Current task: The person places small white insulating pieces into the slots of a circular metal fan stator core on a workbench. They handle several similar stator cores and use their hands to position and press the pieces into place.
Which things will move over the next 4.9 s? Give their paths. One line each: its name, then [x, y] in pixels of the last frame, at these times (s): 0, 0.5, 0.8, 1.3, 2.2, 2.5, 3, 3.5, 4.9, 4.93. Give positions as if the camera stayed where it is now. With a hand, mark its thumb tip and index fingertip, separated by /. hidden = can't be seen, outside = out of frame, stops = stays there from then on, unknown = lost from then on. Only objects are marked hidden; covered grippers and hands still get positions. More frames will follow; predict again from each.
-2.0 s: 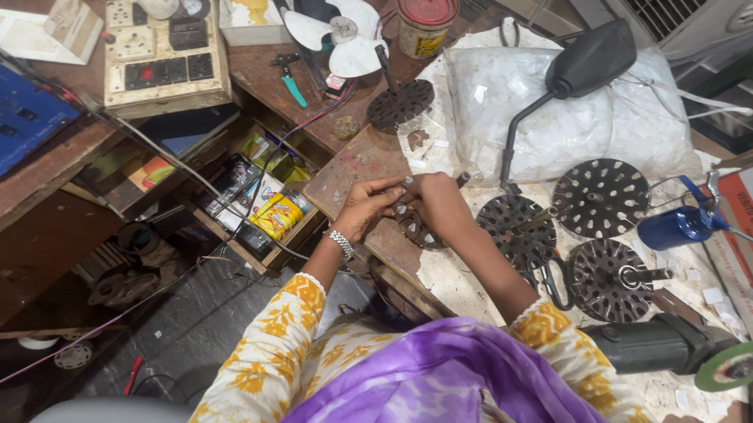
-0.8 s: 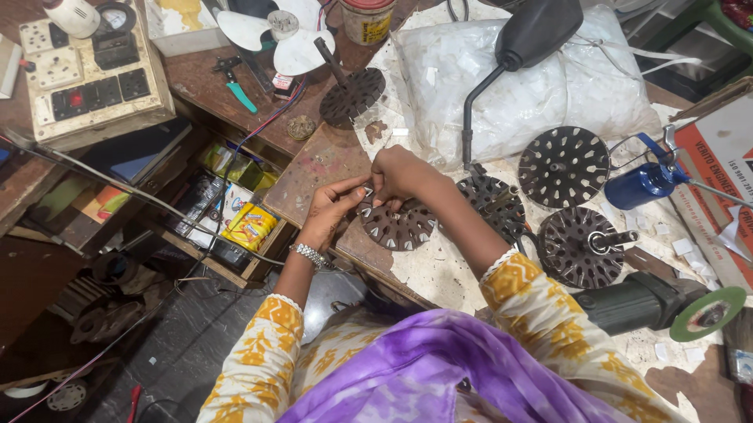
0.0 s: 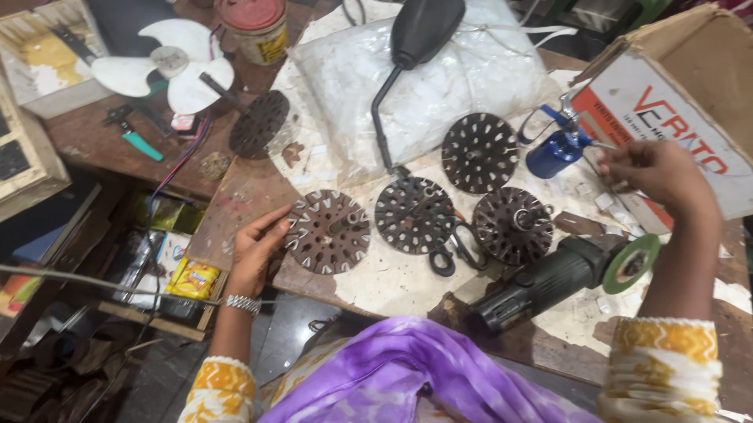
brown slotted stator core with white inserts: [327, 231] [317, 239] [316, 239] [332, 223] [347, 215] stops
small white insulating piece: hidden hidden hidden [600, 194] [373, 229] [364, 233] [355, 244] [352, 259] [327, 231] [327, 232]
left hand: [286, 224]/[290, 210] [276, 229]/[278, 214] [276, 229]/[279, 215] [291, 214]/[296, 201] [319, 210]/[327, 206] [312, 218]/[293, 205] [345, 241]/[348, 234] [346, 254]/[348, 251] [328, 233]/[331, 225] [327, 233]/[331, 224]
right hand: [604, 168]/[601, 162] [593, 212]/[590, 199] [592, 214]/[586, 200] [598, 201]/[612, 188] [379, 232]/[377, 215] [366, 244]/[367, 216] [361, 246]/[361, 221] [359, 272]/[350, 245] [332, 227]/[329, 217] [333, 227]/[329, 217]

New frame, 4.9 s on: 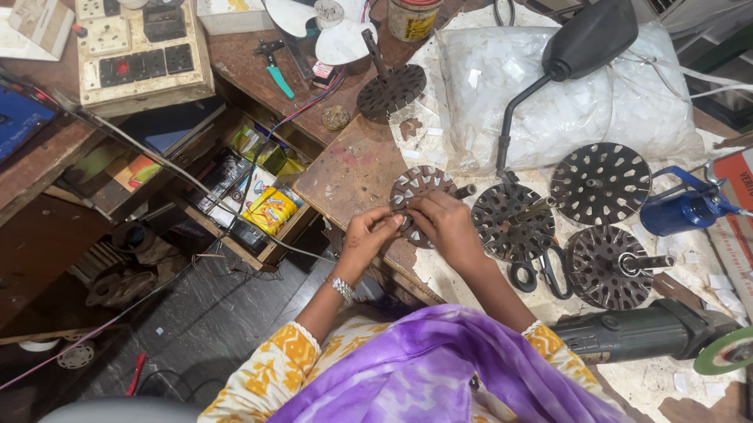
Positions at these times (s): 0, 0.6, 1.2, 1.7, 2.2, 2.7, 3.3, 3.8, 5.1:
brown slotted stator core with white inserts: [425, 206] [426, 205] [426, 205] [426, 206] [426, 206] [427, 207] [424, 204] [420, 196] [404, 193]
left hand: [399, 218]/[403, 212] [401, 217]/[405, 212] [404, 221]/[403, 214] [401, 220]/[401, 213] [401, 223]/[401, 216] [398, 213]/[400, 206] [393, 193]/[401, 196] [388, 182]/[396, 181] [371, 165]/[371, 182]
right hand: [411, 214]/[412, 204] [413, 211]/[413, 191] [407, 204]/[406, 185] [409, 205]/[403, 179] [417, 213]/[413, 200] [412, 204]/[400, 167] [414, 179]/[406, 148] [395, 171]/[396, 157] [674, 241]/[673, 232]

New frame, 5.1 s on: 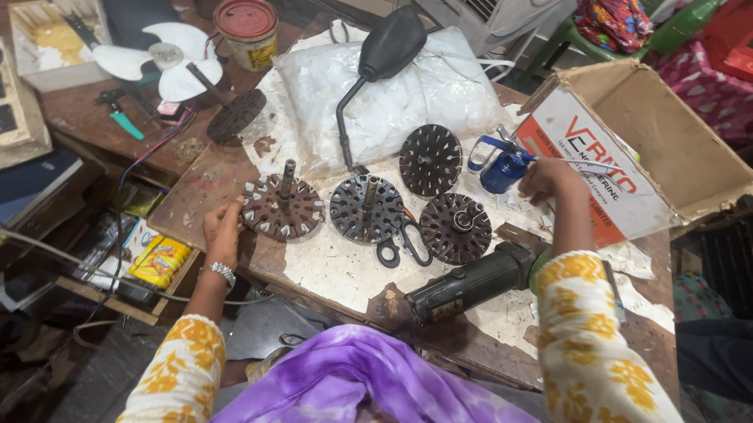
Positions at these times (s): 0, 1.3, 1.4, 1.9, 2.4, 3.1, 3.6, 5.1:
brown slotted stator core with white inserts: [282, 208] [293, 207] [294, 209] [296, 214] [297, 212] [297, 211] stops
small white insulating piece: hidden [361, 218] [356, 219] [345, 220] [320, 241] [329, 244] [321, 238] [276, 202]
left hand: [242, 188]/[249, 204] [251, 197]/[265, 201] [253, 198]/[264, 200] [256, 199]/[262, 195] [267, 205]/[261, 186] [265, 205]/[263, 190] [266, 205]/[266, 194] [270, 204]/[270, 189]
right hand: [515, 197]/[514, 190] [361, 234]/[361, 212] [355, 229]/[355, 212] [353, 223]/[350, 213] [323, 236]/[320, 230] [334, 248]/[335, 239] [318, 245]/[323, 230] [282, 203]/[279, 195]

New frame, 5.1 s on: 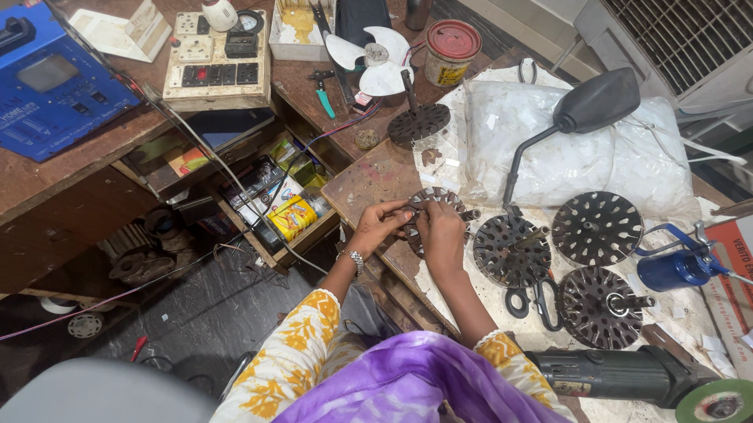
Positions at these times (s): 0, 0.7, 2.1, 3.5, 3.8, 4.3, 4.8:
small white insulating piece: hidden hidden hidden hidden hidden [679, 242] [431, 230]
left hand: [413, 211]/[414, 197] [411, 214]/[414, 200] [409, 217]/[411, 200] [392, 206]/[392, 195] [394, 206]/[395, 194] [397, 210]/[400, 199] [405, 217]/[404, 198]
right hand: [424, 214]/[424, 207] [424, 218]/[422, 204] [427, 223]/[419, 214] [650, 289]/[673, 287] [659, 290]/[670, 287] [700, 243]/[710, 232] [431, 236]/[437, 216]

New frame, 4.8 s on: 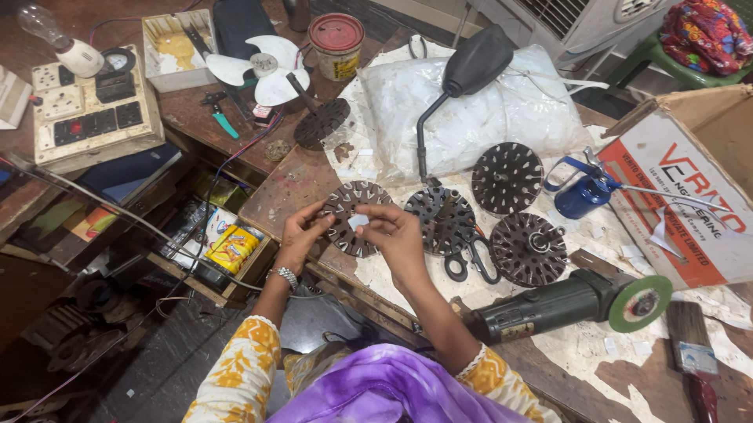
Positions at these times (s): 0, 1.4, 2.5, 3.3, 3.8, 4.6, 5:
left hand: [335, 216]/[331, 197] [353, 205]/[357, 201] [332, 211]/[336, 206] [333, 219]/[336, 210] [333, 220]/[337, 210] [329, 221]/[330, 210] [322, 220]/[320, 213]
right hand: [359, 227]/[359, 206] [362, 219]/[363, 193] [347, 219]/[349, 213] [344, 223]/[347, 211] [365, 234]/[351, 214] [365, 250]/[348, 218] [543, 247]/[530, 233]

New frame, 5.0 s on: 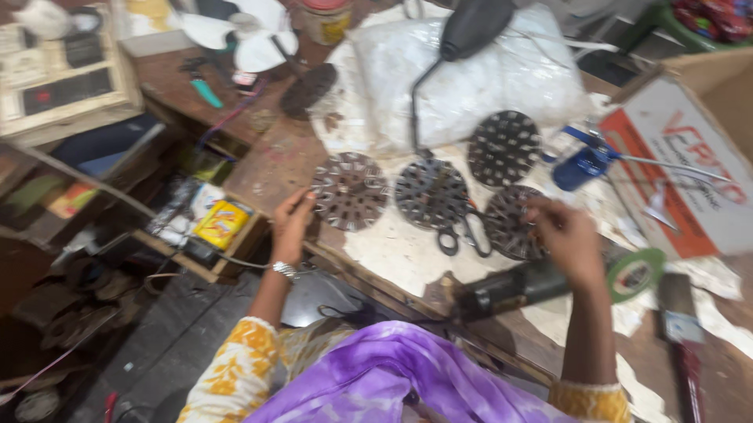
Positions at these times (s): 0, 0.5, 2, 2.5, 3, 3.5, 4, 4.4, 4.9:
small white insulating piece: hidden hidden [482, 165] [401, 195] [381, 209] [371, 214] [355, 218] [340, 204] [340, 206]
left hand: [312, 193]/[311, 186] [303, 196]/[304, 186] [314, 198]/[317, 191] [318, 197]/[321, 191] [316, 191]/[318, 187] [317, 191]/[320, 186] [322, 191]/[321, 185] [327, 194]/[322, 185] [335, 202]/[324, 184]
right hand: [539, 218]/[526, 205] [569, 216]/[578, 206] [488, 169]/[496, 150] [399, 198]/[400, 187] [384, 218]/[382, 201] [372, 226]/[374, 206] [358, 217]/[358, 210] [342, 211]/[340, 196] [339, 218]/[337, 196]

